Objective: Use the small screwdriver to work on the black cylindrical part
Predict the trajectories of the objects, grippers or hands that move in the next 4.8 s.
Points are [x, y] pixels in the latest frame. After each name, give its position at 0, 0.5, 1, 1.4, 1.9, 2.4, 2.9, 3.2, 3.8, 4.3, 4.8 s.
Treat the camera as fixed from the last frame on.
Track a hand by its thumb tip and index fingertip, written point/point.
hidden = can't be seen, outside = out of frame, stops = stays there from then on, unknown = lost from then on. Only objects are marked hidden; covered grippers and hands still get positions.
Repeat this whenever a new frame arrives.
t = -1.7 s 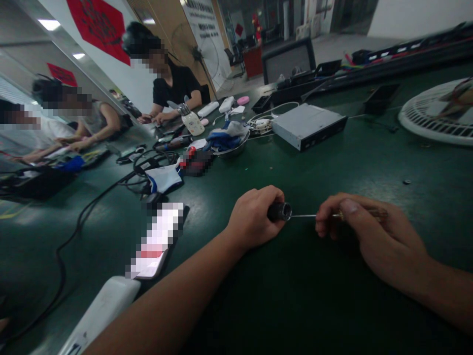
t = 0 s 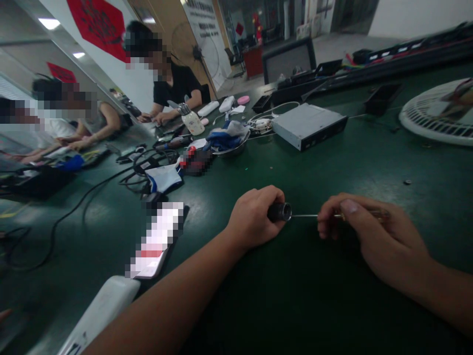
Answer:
right hand: [337, 199]/[321, 224] [339, 203]/[320, 226] [337, 204]/[320, 227] [338, 205]/[321, 227] [338, 201]/[322, 223] [340, 201]/[322, 219] [338, 209]/[317, 225] [337, 201]/[319, 218] [336, 210]/[320, 230] [337, 203]/[320, 224] [338, 203]/[320, 220]

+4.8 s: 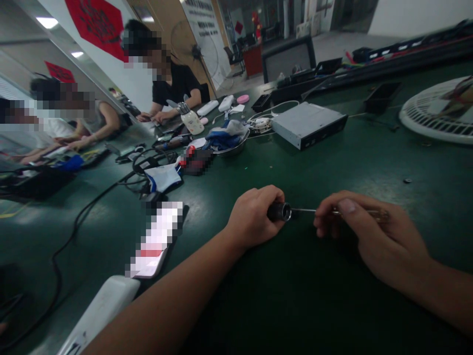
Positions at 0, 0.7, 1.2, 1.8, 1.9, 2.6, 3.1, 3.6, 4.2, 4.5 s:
small screwdriver with amber handle: [336, 212] [329, 201] [333, 202] [351, 190] [346, 192] [336, 198] [337, 208] [334, 218] stops
black cylindrical part: [279, 211] [281, 211] [283, 206] [288, 219] [289, 221] [296, 229] [274, 212] stops
small black and metal insert: hidden [300, 207] [305, 213] [304, 213] [303, 220] hidden hidden hidden hidden hidden
left hand: [280, 215]/[280, 206] [283, 214]/[283, 204] [296, 215]/[289, 200] [295, 228]/[297, 212] [295, 230]/[298, 213] [309, 241]/[308, 218] [277, 213]/[274, 205] stops
right hand: [335, 202]/[318, 219] [314, 216]/[306, 212] [315, 221]/[313, 213] [311, 217]/[339, 208] [310, 221]/[337, 212] [309, 225]/[321, 214] [361, 199]/[324, 206] [342, 215]/[314, 222] [340, 210]/[317, 227] [338, 209]/[317, 225]

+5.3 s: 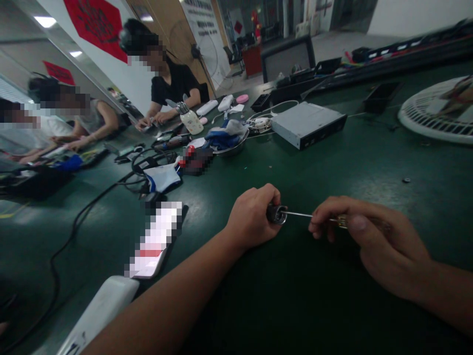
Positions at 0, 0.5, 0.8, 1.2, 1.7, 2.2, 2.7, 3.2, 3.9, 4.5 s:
right hand: [343, 218]/[316, 226] [343, 221]/[317, 234] [337, 215]/[317, 229] [340, 217]/[317, 225] [336, 221]/[315, 234] [334, 212]/[315, 225] [337, 220]/[314, 226] [334, 213]/[318, 227] [333, 218]/[317, 233] [334, 220]/[316, 234]

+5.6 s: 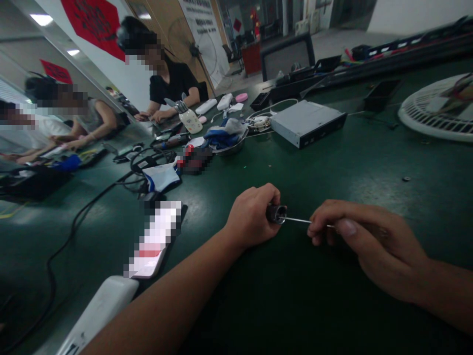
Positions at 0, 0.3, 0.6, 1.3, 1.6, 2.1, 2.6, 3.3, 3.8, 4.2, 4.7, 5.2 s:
right hand: [333, 223]/[312, 232] [334, 216]/[317, 229] [334, 222]/[316, 236] [335, 216]/[320, 234] [333, 222]/[313, 234] [335, 222]/[315, 234] [334, 221]/[315, 235] [334, 211]/[315, 225] [332, 219]/[311, 227] [330, 216]/[314, 227] stops

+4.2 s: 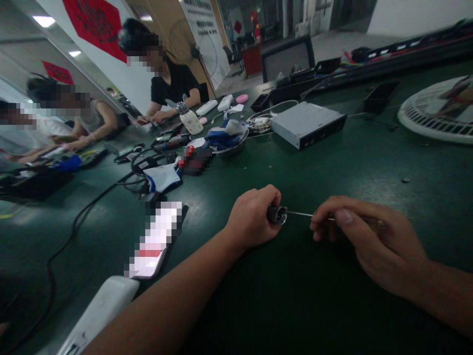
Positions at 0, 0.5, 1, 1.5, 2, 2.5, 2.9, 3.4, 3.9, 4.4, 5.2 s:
small screwdriver with amber handle: [333, 219] [332, 219] [332, 222] [331, 223] [331, 224] [332, 224] [332, 225] [332, 218] [334, 225] [339, 194] [332, 203]
small black and metal insert: hidden hidden hidden hidden hidden hidden hidden hidden [294, 211] [300, 211] [309, 211]
left hand: [278, 215]/[275, 209] [279, 213]/[276, 207] [279, 213]/[278, 208] [278, 212]/[277, 207] [278, 212]/[277, 207] [278, 213]/[278, 208] [278, 213]/[278, 208] [279, 212]/[279, 208] [281, 214]/[281, 209] [281, 212]/[279, 206] [293, 219]/[288, 202]
right hand: [331, 215]/[315, 226] [330, 214]/[314, 225] [328, 215]/[315, 232] [334, 222]/[312, 229] [332, 222]/[312, 232] [329, 218]/[316, 233] [328, 218]/[315, 235] [328, 217]/[310, 226] [329, 218]/[316, 233] [334, 200]/[320, 190] [315, 217]/[320, 216]

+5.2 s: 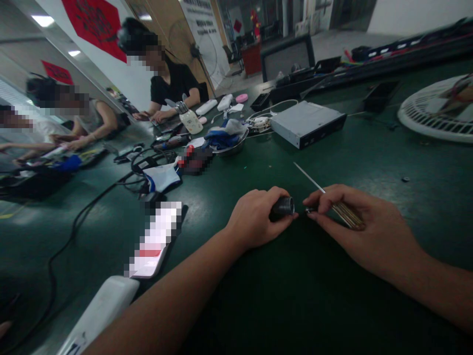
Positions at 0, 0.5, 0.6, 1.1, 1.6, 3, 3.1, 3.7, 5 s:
small screwdriver with amber handle: [333, 201] [332, 202] [332, 199] [329, 201] [336, 203] [331, 220] [333, 221] [335, 222] [336, 217]
black cylindrical part: [282, 208] [292, 214] [293, 217] [297, 221] [277, 200] [276, 207] stops
left hand: [294, 217]/[288, 201] [291, 225]/[299, 211] [293, 227]/[300, 213] [300, 229]/[305, 216] [278, 207]/[282, 192] [276, 209]/[279, 201] stops
right hand: [315, 216]/[320, 215] [311, 219]/[323, 218] [311, 220]/[324, 217] [306, 222]/[316, 215] [326, 204]/[319, 197] [322, 208]/[311, 219] [323, 210]/[312, 223] [324, 210]/[314, 224] [326, 207]/[319, 221]

